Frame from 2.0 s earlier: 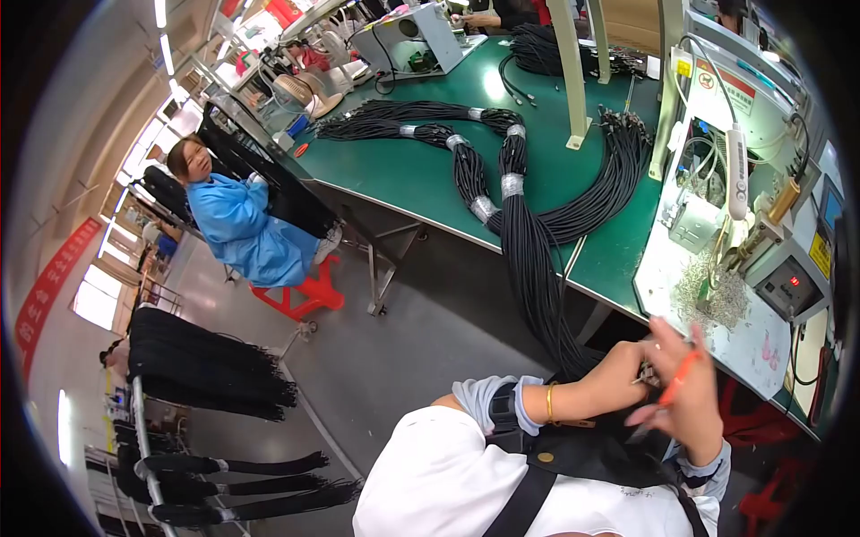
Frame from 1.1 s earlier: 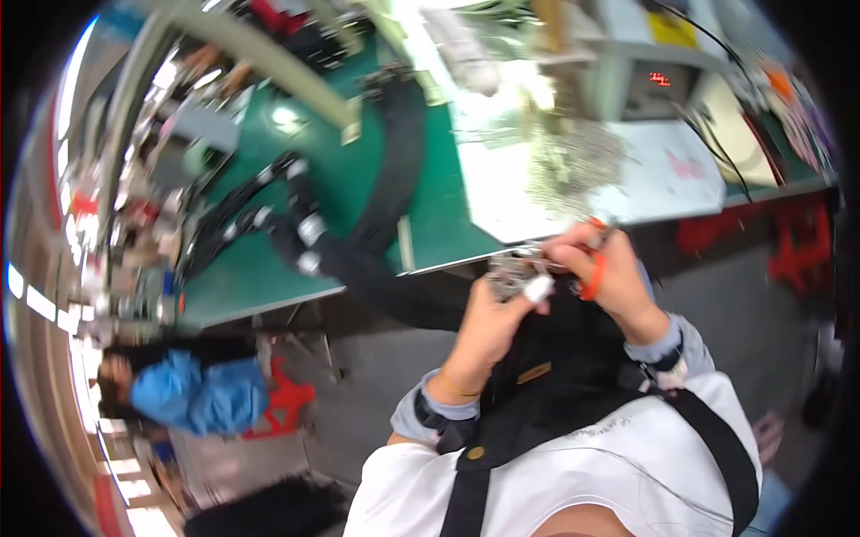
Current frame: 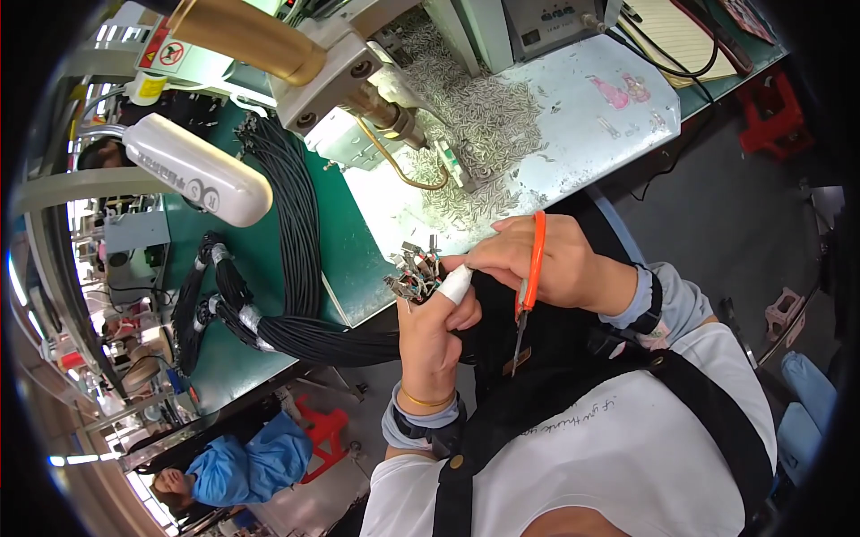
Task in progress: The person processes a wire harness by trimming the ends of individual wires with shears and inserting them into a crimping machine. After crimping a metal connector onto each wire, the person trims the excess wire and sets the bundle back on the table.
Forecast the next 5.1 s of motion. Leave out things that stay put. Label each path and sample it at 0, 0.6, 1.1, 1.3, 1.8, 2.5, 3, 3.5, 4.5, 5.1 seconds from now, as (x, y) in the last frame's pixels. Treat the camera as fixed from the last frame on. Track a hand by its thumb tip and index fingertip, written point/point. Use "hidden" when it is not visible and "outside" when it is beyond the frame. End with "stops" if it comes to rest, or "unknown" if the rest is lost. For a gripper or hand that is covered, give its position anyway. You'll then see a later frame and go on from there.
orange-handled shears: (528, 285) (520, 280) (524, 261) (511, 266) (498, 274) (486, 149) (469, 145) (481, 153) (514, 287) (503, 232)
bundle of black cables with metal connectors: (316, 341) (317, 337) (320, 335) (318, 334) (315, 334) (317, 325) (312, 306) (315, 309) (315, 336) (317, 332)
left hand: (460, 279)/(459, 261) (467, 278)/(445, 260) (453, 274)/(438, 260) (446, 277)/(428, 263) (438, 275)/(423, 261) (429, 181)/(430, 173) (426, 191)/(424, 177) (427, 191)/(429, 177) (453, 282)/(440, 260) (469, 272)/(447, 259)
right hand: (487, 265)/(482, 255) (487, 252)/(482, 245) (478, 262)/(480, 250) (488, 283)/(513, 266) (480, 295)/(519, 275) (471, 159)/(487, 173) (451, 159)/(471, 170) (459, 163)/(468, 167) (487, 259)/(475, 247) (484, 246)/(480, 243)

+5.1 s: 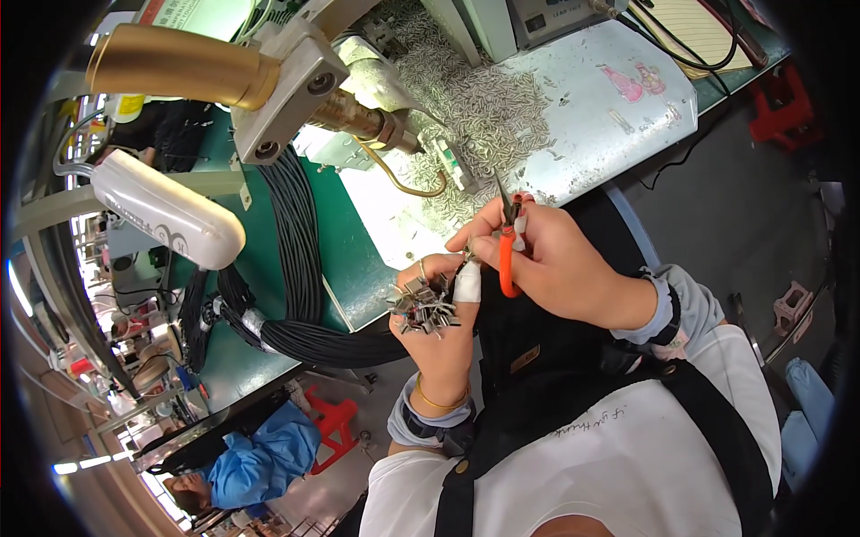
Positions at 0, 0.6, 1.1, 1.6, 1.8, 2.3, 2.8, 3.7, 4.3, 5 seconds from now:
orange-handled shears: (508, 235) (522, 261) (511, 265) (478, 143) (473, 148) (477, 149) (525, 216) (532, 133) (467, 139) (469, 143)
bundle of black cables with metal connectors: (316, 342) (317, 342) (315, 335) (311, 324) (311, 317) (310, 321) (313, 339) (315, 344) (312, 324) (310, 322)
left hand: (472, 276)/(448, 263) (458, 277)/(440, 265) (438, 243)/(431, 237) (427, 185)/(427, 172) (423, 192)/(422, 175) (427, 187)/(423, 176) (441, 280)/(443, 248) (430, 196)/(431, 184) (415, 181)/(419, 175) (423, 185)/(422, 175)
right hand: (487, 250)/(484, 247) (492, 273)/(515, 270) (488, 283)/(516, 277) (458, 155)/(486, 170) (455, 158)/(483, 166) (459, 164)/(476, 165) (484, 231)/(496, 233) (540, 140)/(554, 133) (451, 153)/(471, 159) (456, 159)/(469, 158)

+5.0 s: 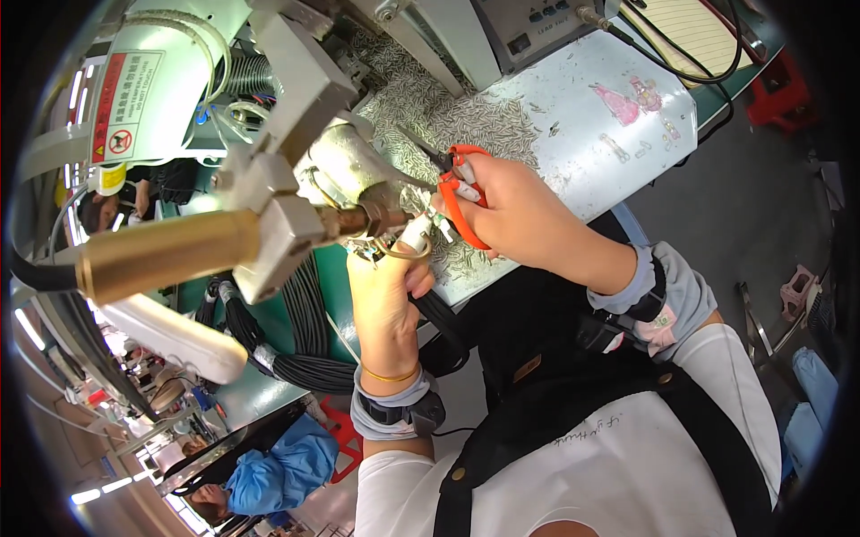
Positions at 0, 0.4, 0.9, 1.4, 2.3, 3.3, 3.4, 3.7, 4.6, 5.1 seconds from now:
orange-handled shears: (456, 184) (517, 211) (507, 270) (523, 311) (504, 316) (455, 183) (455, 182) (453, 187) (518, 249) (513, 264)
bundle of black cables with metal connectors: (317, 372) (324, 384) (328, 391) (327, 389) (326, 388) (319, 374) (319, 372) (318, 366) (325, 390) (327, 392)
left hand: (412, 233)/(412, 218) (413, 281)/(411, 258) (477, 329)/(470, 308) (462, 329)/(443, 316) (446, 328)/(428, 318) (409, 230)/(410, 212) (409, 232)/(410, 213) (413, 235)/(413, 219) (450, 320)/(450, 289) (462, 324)/(454, 292)
right hand: (443, 203)/(457, 199) (474, 232)/(484, 220) (481, 297)/(485, 277) (475, 327)/(475, 306) (483, 343)/(513, 319) (447, 201)/(462, 208) (448, 202)/(461, 207) (447, 204)/(458, 201) (480, 275)/(492, 283) (487, 282)/(494, 298)

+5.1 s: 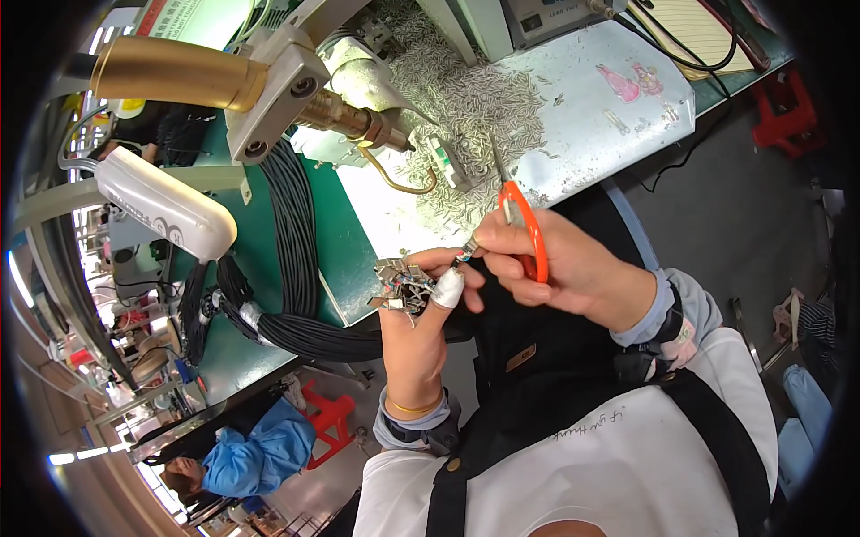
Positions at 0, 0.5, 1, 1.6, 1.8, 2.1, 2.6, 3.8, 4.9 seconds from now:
orange-handled shears: (516, 215) (488, 254) (518, 243) (523, 286) (517, 256) (525, 280) (515, 249) (518, 194) (473, 153)
left hand: (460, 275)/(454, 244) (482, 290)/(474, 260) (468, 303)/(478, 276) (460, 302)/(464, 281) (470, 294)/(465, 275) (471, 285)/(465, 272) (483, 283)/(467, 268) (420, 188)/(419, 180) (420, 198)/(424, 183)
right hand: (489, 230)/(495, 249) (474, 272)/(468, 248) (487, 263)/(493, 258) (507, 280)/(493, 273) (507, 272)/(497, 262) (496, 272)/(494, 256) (497, 260)/(502, 254) (484, 209)/(505, 221) (461, 164)/(473, 166)

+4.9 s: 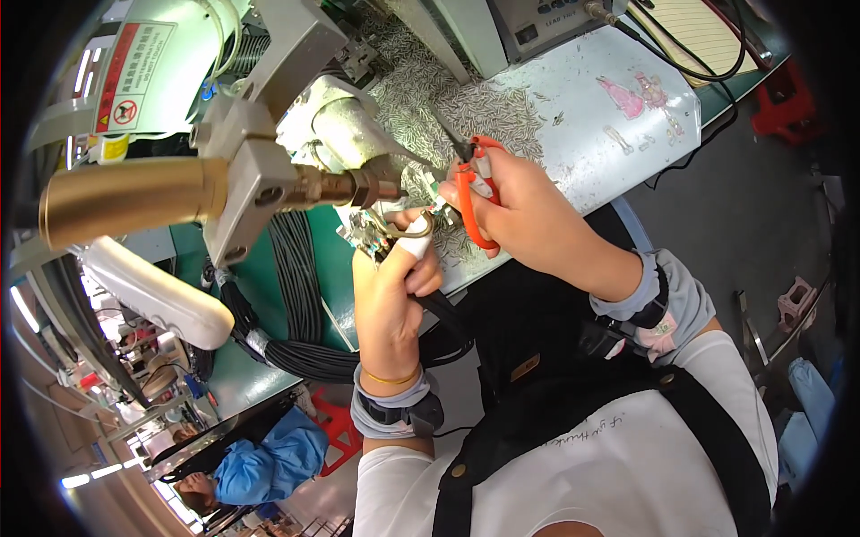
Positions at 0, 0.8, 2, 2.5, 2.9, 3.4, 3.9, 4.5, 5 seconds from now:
orange-handled shears: (469, 180) (504, 262) (503, 298) (499, 305) (490, 311) (515, 219) (455, 171) (458, 171) (507, 239)
left hand: (417, 232)/(420, 213) (460, 312)/(456, 284) (463, 314)/(433, 297) (439, 323)/(424, 310) (437, 317)/(420, 304) (409, 224)/(410, 214) (416, 216)/(415, 205) (416, 220)/(414, 204) (432, 308)/(455, 296)
right hand: (457, 193)/(470, 193) (470, 289)/(480, 278) (470, 295)/(471, 285) (478, 327)/(502, 305) (474, 334)/(507, 314) (482, 235)/(494, 254) (457, 188)/(455, 189) (454, 191)/(457, 193) (473, 259)/(487, 257)

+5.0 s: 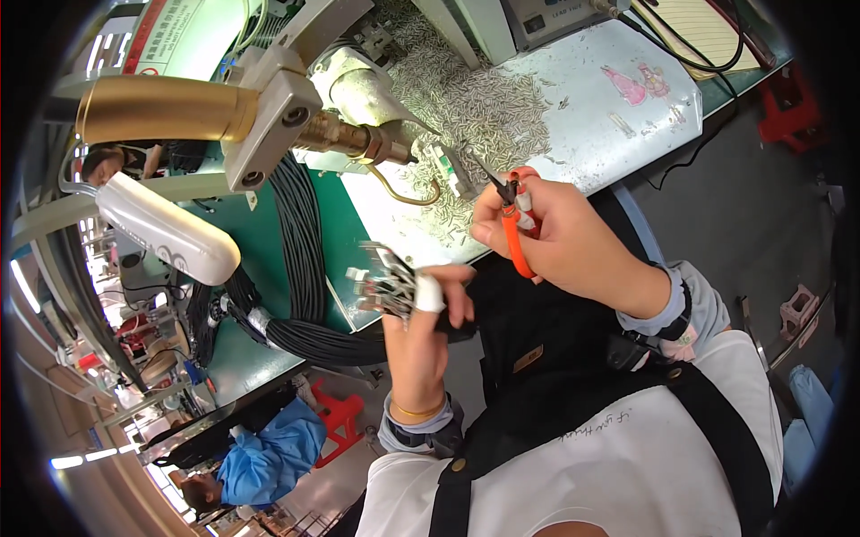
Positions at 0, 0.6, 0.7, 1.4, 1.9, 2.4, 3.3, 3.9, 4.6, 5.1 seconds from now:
orange-handled shears: (512, 215) (511, 215) (516, 221) (537, 303) (525, 277) (524, 283) (506, 279) (527, 243) (466, 153) (477, 158)
bundle of black cables with metal connectors: (318, 342) (321, 348) (320, 349) (318, 345) (319, 344) (321, 345) (319, 344) (318, 339) (312, 323) (314, 335)
left hand: (436, 284)/(460, 273) (481, 289)/(476, 264) (483, 292)/(478, 268) (453, 292)/(456, 268) (466, 283)/(452, 266) (478, 284)/(459, 272) (451, 287)/(436, 277) (424, 219)/(421, 210) (423, 198)/(421, 183) (423, 205)/(425, 191)
right hand: (478, 233)/(492, 233) (475, 234)/(486, 227) (477, 236)/(490, 231) (500, 273)/(482, 270) (495, 271)/(493, 257) (492, 272)/(494, 261) (490, 302)/(526, 282) (491, 258)/(511, 271) (449, 167)/(475, 170) (452, 173)/(475, 176)

